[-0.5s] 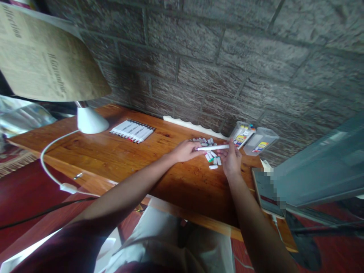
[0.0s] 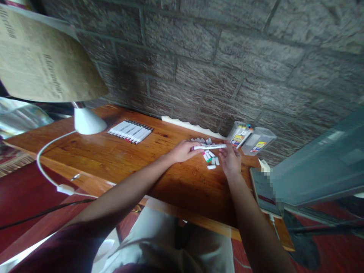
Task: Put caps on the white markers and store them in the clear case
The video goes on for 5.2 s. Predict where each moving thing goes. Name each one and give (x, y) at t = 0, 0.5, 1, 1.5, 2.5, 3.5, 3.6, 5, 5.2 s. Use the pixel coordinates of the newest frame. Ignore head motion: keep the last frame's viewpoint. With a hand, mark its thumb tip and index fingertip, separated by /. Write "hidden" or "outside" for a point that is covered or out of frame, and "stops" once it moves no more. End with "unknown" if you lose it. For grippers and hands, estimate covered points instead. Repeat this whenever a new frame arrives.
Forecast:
white marker: (210, 147) (209, 146) (209, 148) (208, 145) (257, 124) (260, 112) (257, 117) hidden hidden
left hand: (203, 151)/(203, 150) (202, 150)/(203, 148) (202, 150)/(203, 148) (203, 150)/(203, 148) (200, 145)/(202, 143) (199, 146)/(202, 145) stops
right hand: (226, 140)/(226, 142) (224, 140)/(222, 143) (224, 140)/(222, 143) (224, 140)/(222, 144) (263, 138)/(261, 137) (271, 101)/(272, 105) (264, 106)/(264, 111) (249, 123)/(246, 123) (244, 122)/(241, 122)

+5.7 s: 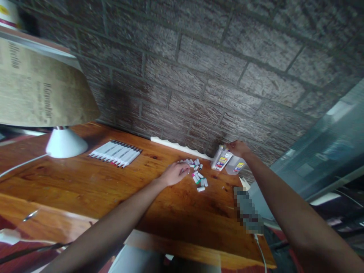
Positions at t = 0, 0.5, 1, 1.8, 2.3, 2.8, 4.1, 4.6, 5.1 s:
white marker: hidden hidden hidden hidden hidden hidden (145, 160) (168, 160) (175, 164)
left hand: (190, 171)/(192, 171) (190, 171)/(191, 172) (189, 171)/(191, 172) (190, 171)/(191, 173) (189, 170)/(190, 171) (188, 170)/(186, 171) (166, 160)/(162, 160) (169, 158)/(167, 155) (175, 168)/(173, 169)
right hand: (227, 145)/(228, 152) (230, 150)/(226, 150) (225, 148)/(222, 148) (229, 149)/(225, 151) (228, 144)/(223, 144) (209, 165)/(207, 175) (206, 166)/(202, 173) stops

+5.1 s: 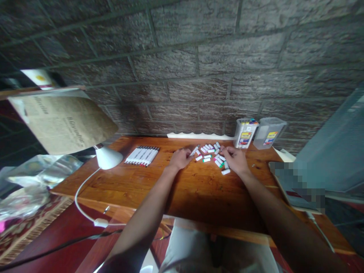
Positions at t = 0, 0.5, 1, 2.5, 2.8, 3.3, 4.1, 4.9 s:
white marker: (193, 152) (203, 141) (221, 148) (228, 147) (229, 146) (227, 146) (227, 153) (220, 155)
left hand: (193, 156)/(192, 157) (200, 147)/(199, 146) (204, 147)/(207, 149) (207, 153)/(208, 148) (206, 151)/(204, 144) (199, 142)/(200, 147) (202, 144)/(201, 152) (204, 145)/(201, 154)
right hand: (221, 148)/(220, 155) (215, 150)/(213, 153) (225, 142)/(221, 147) (230, 137)/(224, 146) (232, 137)/(223, 144) (226, 141)/(219, 145) (214, 151)/(211, 149) (209, 155)/(206, 151)

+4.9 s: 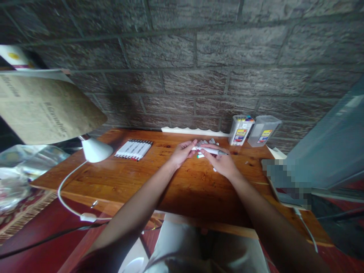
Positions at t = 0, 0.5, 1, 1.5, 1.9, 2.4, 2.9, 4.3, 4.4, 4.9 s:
white marker: (214, 151) (220, 146) (222, 146) (224, 146) (225, 144) (226, 143) (226, 143) (228, 142) (229, 141) (231, 140)
white marker cap with green end: hidden hidden hidden hidden hidden hidden hidden (197, 208) (194, 225) hidden
left hand: (198, 140)/(195, 149) (196, 138)/(192, 150) (197, 138)/(194, 149) (200, 141)/(199, 148) (201, 145)/(199, 144) (197, 151)/(197, 152) (201, 153)/(203, 150) (206, 149)/(205, 146) (204, 147)/(204, 148) (204, 147)/(204, 153)
right hand: (203, 150)/(200, 147) (210, 145)/(208, 142) (211, 144)/(210, 142) (212, 143)/(211, 141) (213, 141)/(213, 149) (215, 140)/(214, 149) (215, 140)/(214, 148) (220, 136)/(217, 137) stops

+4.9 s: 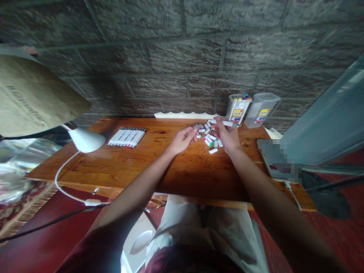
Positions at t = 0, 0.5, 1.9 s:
left hand: (198, 131)/(198, 138) (199, 136)/(198, 138) (202, 140)/(200, 141)

